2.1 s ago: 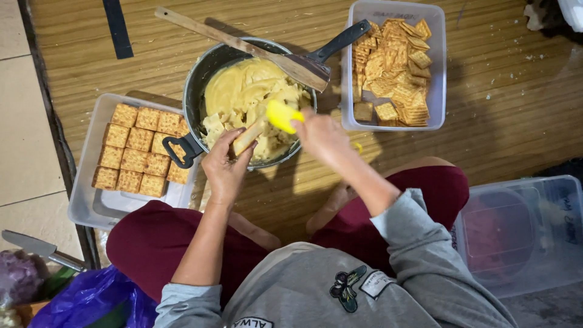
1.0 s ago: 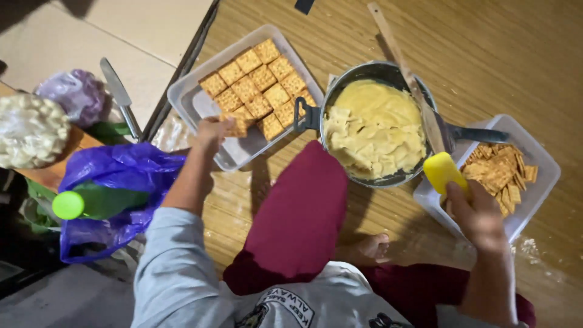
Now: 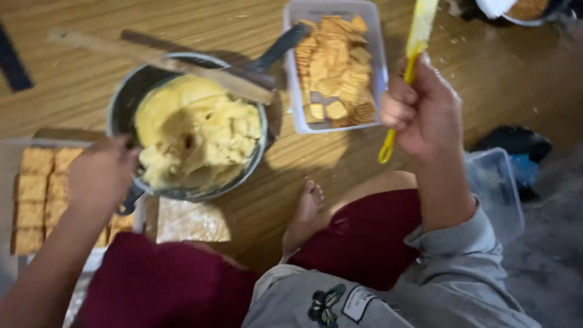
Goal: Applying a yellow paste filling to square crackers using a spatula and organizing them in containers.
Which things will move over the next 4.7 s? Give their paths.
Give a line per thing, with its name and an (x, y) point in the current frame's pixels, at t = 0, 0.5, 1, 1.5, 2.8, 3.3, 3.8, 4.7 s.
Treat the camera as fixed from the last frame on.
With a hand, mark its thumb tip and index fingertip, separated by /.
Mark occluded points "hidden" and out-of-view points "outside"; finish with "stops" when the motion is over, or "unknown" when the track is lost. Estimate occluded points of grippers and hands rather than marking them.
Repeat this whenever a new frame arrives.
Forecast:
yellow plastic spatula: (411, 68) (494, 65) (378, 67) (250, 108) (175, 156) (206, 173) (157, 219) (156, 164)
square cracker: hidden hidden (319, 113) (178, 213) (154, 188) (165, 202) (157, 189) (153, 183)
left hand: (135, 154)/(130, 148) (319, 108)/(318, 106) (325, 119)/(316, 113) (173, 215)/(170, 208) (116, 193)/(131, 176) (121, 201)/(135, 181) (121, 186)/(130, 167) (119, 188)/(132, 174)
right hand: (422, 60)/(405, 68) (500, 67)/(487, 56) (379, 83)/(379, 67) (259, 114)/(263, 108) (188, 168)/(185, 162) (231, 174)/(214, 171) (176, 224)/(160, 220) (167, 172)/(164, 173)

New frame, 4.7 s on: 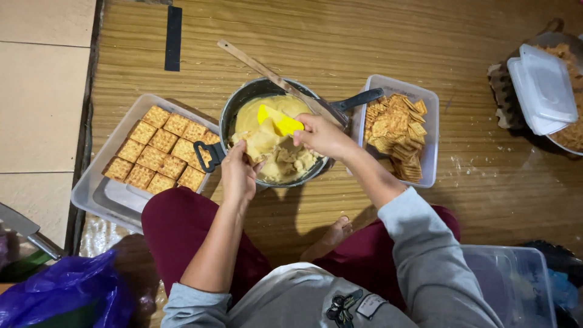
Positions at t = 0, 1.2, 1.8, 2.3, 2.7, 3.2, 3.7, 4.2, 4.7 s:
yellow plastic spatula: (291, 126) (271, 161) (287, 143) (285, 165) (264, 168) (269, 157) (254, 162) (269, 169) (266, 162)
square cracker: (259, 151) (249, 151) (250, 150) (229, 132) (204, 141) (211, 143) (235, 140) (235, 141) (242, 137)
left hand: (239, 144)/(247, 140) (233, 142)/(244, 139) (229, 141)/(238, 138) (205, 126)/(217, 123) (180, 141)/(190, 137) (190, 139)/(200, 135) (218, 142)/(227, 134) (216, 140)/(222, 130) (224, 141)/(233, 130)
right hand: (295, 133)/(292, 134) (282, 168)/(272, 162) (291, 157)/(289, 148) (287, 171)/(293, 169) (266, 173)/(268, 170) (275, 160)/(280, 165) (268, 172)/(257, 159) (283, 184)/(272, 166) (279, 176)/(268, 161)

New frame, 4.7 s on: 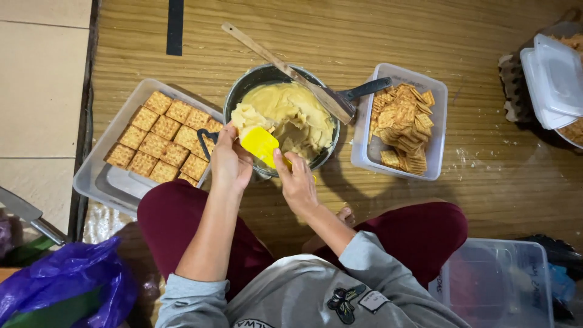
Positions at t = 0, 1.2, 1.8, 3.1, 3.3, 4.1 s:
yellow plastic spatula: (272, 153) (316, 136) (324, 143) hidden hidden hidden
square cracker: (248, 127) (261, 110) (263, 115) (296, 138) stops
square cracker: hidden hidden hidden (315, 137) (308, 140) (297, 141)
left hand: (230, 131)/(238, 119) (247, 100)/(256, 94) (249, 105)/(260, 101) (263, 116)/(293, 127) (262, 116)/(294, 125) (302, 144)/(290, 127)
right hand: (285, 167)/(275, 152) (321, 145)/(314, 137) (367, 144)/(372, 148) (327, 133)/(325, 128) (315, 135)/(319, 132) (298, 146)/(306, 125)

